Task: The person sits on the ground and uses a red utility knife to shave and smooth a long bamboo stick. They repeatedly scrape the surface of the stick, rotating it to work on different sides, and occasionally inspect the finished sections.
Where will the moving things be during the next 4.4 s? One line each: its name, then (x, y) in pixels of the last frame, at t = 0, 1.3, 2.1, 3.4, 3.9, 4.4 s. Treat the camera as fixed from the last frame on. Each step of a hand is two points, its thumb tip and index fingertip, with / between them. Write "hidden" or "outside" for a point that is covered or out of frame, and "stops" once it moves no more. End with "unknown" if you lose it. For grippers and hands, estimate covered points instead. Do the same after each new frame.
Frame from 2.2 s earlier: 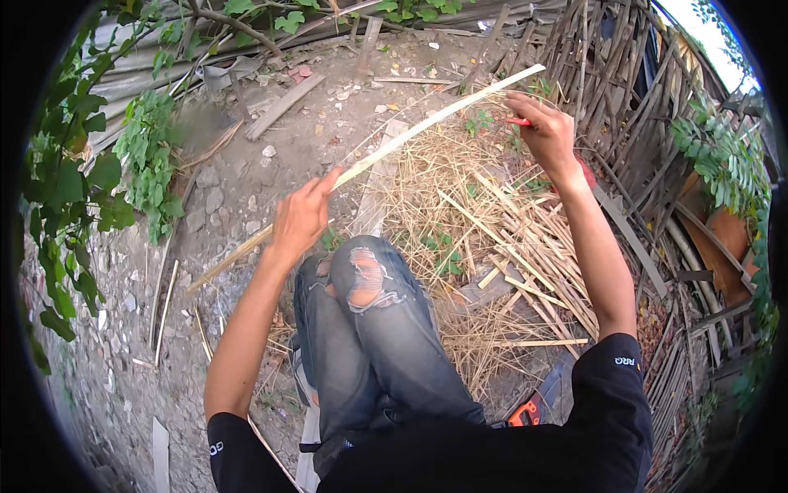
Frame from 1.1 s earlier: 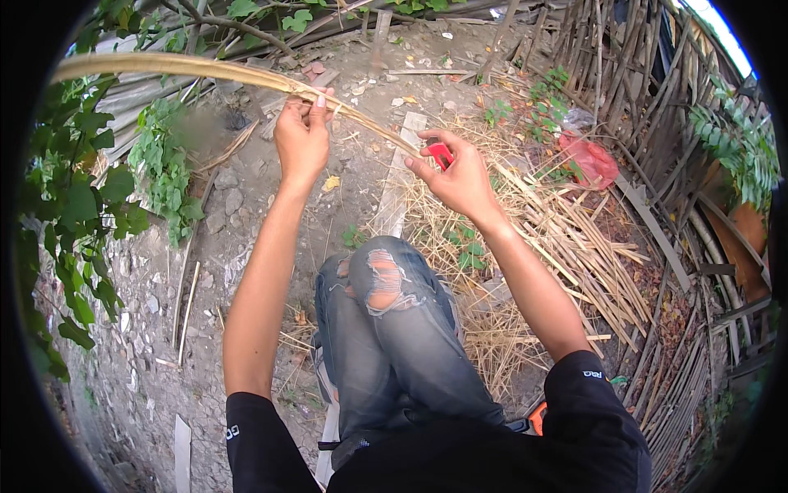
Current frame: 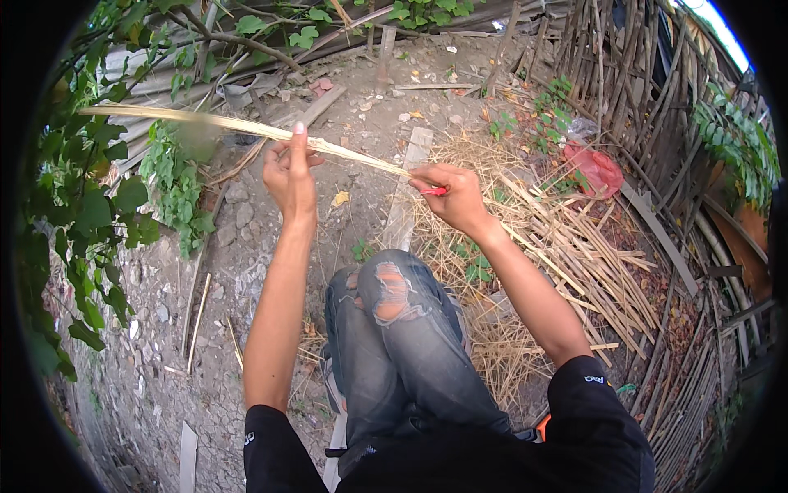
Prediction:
long bamboo stick: (293, 137) (294, 171) (307, 182) (288, 206) (279, 226) (310, 202)
red utility knife: (436, 191) (612, 225) (445, 188) (423, 201) (561, 181) (534, 221)
left hand: (301, 129)/(297, 139) (148, 227)/(152, 225) (164, 211)/(174, 210) (149, 191)/(168, 191) (121, 244)/(133, 243) (157, 261)/(167, 259)
right hand: (417, 183)/(414, 174) (597, 218)/(602, 230) (426, 161)/(423, 175) (401, 215)/(401, 207) (546, 176)/(549, 180) (521, 195)/(516, 195)

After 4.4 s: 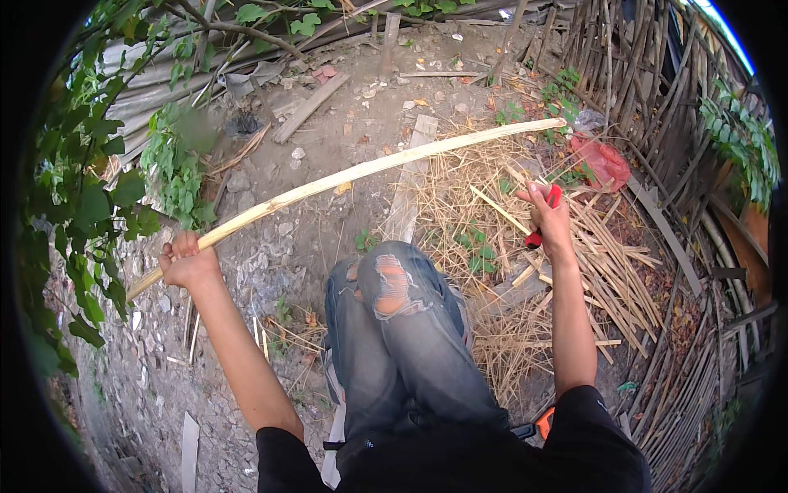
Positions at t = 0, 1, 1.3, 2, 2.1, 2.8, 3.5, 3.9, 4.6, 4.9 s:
long bamboo stick: (314, 187) (395, 223) (427, 197) (442, 184) (443, 188) (357, 177) (413, 200) (351, 209) (535, 161) (519, 150)
red utility knife: (545, 212) (496, 186) (485, 185) (439, 232) (441, 231) (608, 183) (401, 246) (367, 268) (532, 198) (506, 196)
left hand: (158, 250)/(167, 248) (304, 301)/(299, 281) (344, 307)/(353, 303) (366, 280)/(372, 273) (367, 280)/(373, 273) (317, 275)/(330, 277) (325, 240)/(336, 245) (212, 162)/(216, 159) (205, 235)/(181, 210) (371, 257)/(371, 220)
right hand: (532, 185)/(528, 185) (478, 150)/(475, 148) (461, 148)/(456, 146) (395, 251)/(402, 252) (400, 251)/(407, 253) (586, 173)/(604, 171) (372, 259)/(387, 261) (339, 291)/(357, 286) (506, 171)/(502, 174) (474, 169)/(474, 172)

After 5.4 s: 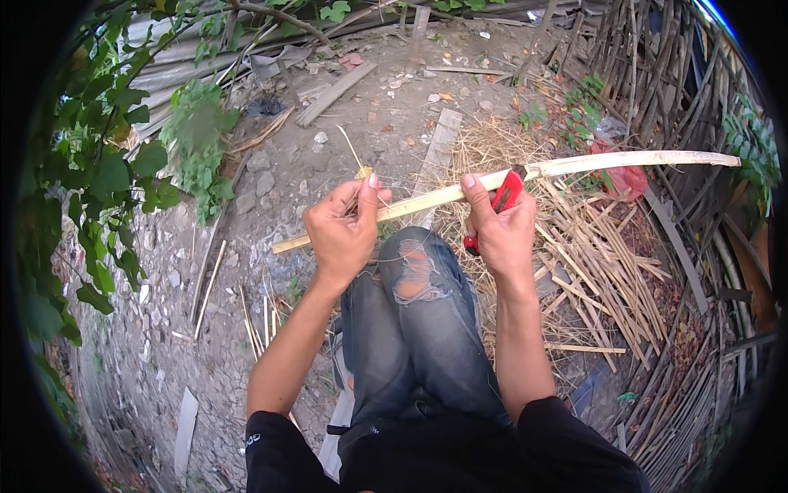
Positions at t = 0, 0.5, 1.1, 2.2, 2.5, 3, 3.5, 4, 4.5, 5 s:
long bamboo stick: (523, 173) (540, 156) (395, 115) (522, 121) (526, 122) (410, 188) (414, 186) (444, 155) (332, 86) (330, 106)
red utility knife: (499, 203) (499, 201) (452, 252) (479, 210) (491, 216) (542, 260) (555, 241) (481, 158) (470, 134) (398, 155)
left hand: (375, 182)/(380, 186) (375, 169)/(389, 177) (195, 65)/(197, 60) (411, 251)/(414, 254) (376, 210)/(375, 212) (220, 145)/(222, 149) (234, 144)/(234, 144) (404, 166)/(433, 123) (339, 42)/(332, 32) (327, 60)/(320, 52)
right hand: (469, 176)/(464, 189) (467, 179)/(470, 175) (415, 274)/(418, 272) (437, 223)/(448, 217) (450, 233)/(462, 219) (535, 291)/(531, 279) (548, 280)/(542, 270) (452, 191)/(462, 187) (430, 137)/(441, 130) (386, 167)/(401, 143)

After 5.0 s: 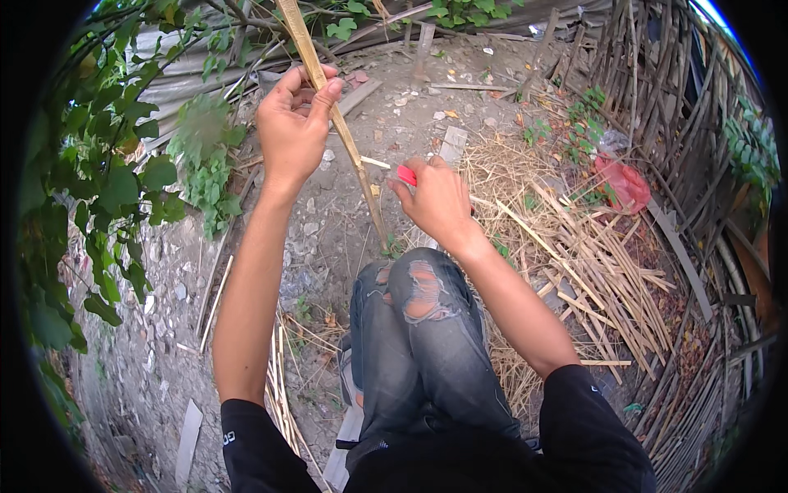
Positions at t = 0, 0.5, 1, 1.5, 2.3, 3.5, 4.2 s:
long bamboo stick: (342, 129) (353, 142) (346, 159) (343, 188) (359, 180) (422, 213) (426, 222)
red utility knife: (408, 176) (389, 184) (416, 203) (456, 260) (515, 246) (470, 251) (455, 259)
left hand: (339, 83)/(332, 75) (346, 98)/(348, 102) (304, 91)/(321, 114) (278, 128)/(296, 147) (202, 190)/(229, 184) (385, 317)/(392, 309) (390, 315)/(396, 309)
right hand: (395, 188)/(411, 165) (375, 189)/(390, 187) (395, 211)/(387, 209) (442, 262)/(435, 253) (493, 225)/(493, 216) (465, 234)/(460, 215) (449, 263)/(455, 222)

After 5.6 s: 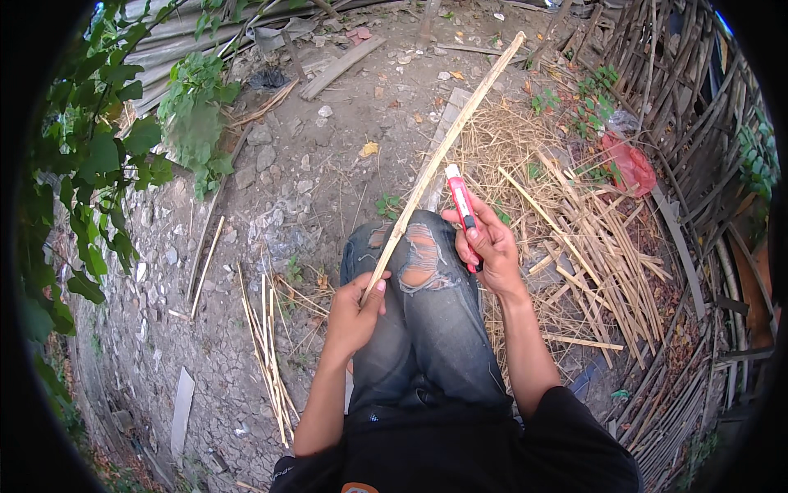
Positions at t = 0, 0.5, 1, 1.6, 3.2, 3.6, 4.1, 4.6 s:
long bamboo stick: (422, 184) (423, 183) (424, 186) (433, 192) (403, 167) (343, 150) (319, 152) (318, 167)
red utility knife: (464, 216) (464, 219) (463, 225) (433, 255) (440, 148) outside (642, 136) (725, 145)
left hand: (382, 284)/(389, 276) (383, 283)/(389, 277) (379, 281)/(388, 273) (392, 287)/(391, 263) (354, 275)/(350, 253) (310, 277)/(331, 260) (300, 250)/(325, 236) (299, 254)/(327, 241)
right hand: (469, 229)/(465, 191) (462, 237)/(462, 193) (459, 242)/(459, 199) (429, 264)/(446, 257) (446, 145)/(470, 161) outside (725, 192)/(705, 188) unknown

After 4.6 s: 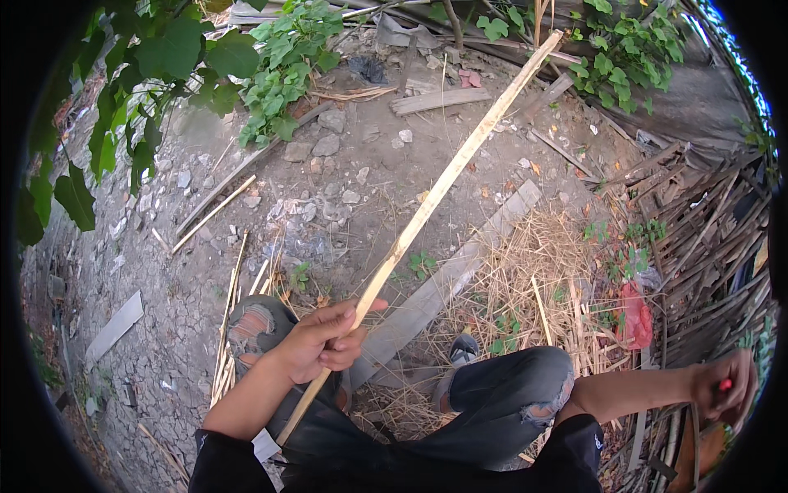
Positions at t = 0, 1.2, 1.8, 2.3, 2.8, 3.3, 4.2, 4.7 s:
long bamboo stick: (412, 228) (441, 236) (429, 244) (435, 258) (431, 246) (433, 242) (421, 252) (422, 261)
red utility knife: (725, 386) (459, 265) (449, 253) (604, 208) (722, 395) (629, 244) (430, 273) (466, 241)
left hand: (351, 311)/(380, 305) (419, 284)/(442, 246) (409, 289)/(431, 263) (391, 319)/(423, 290) (403, 301)/(435, 271) (401, 296)/(433, 272) (399, 289)/(412, 284) (405, 294)/(424, 281)

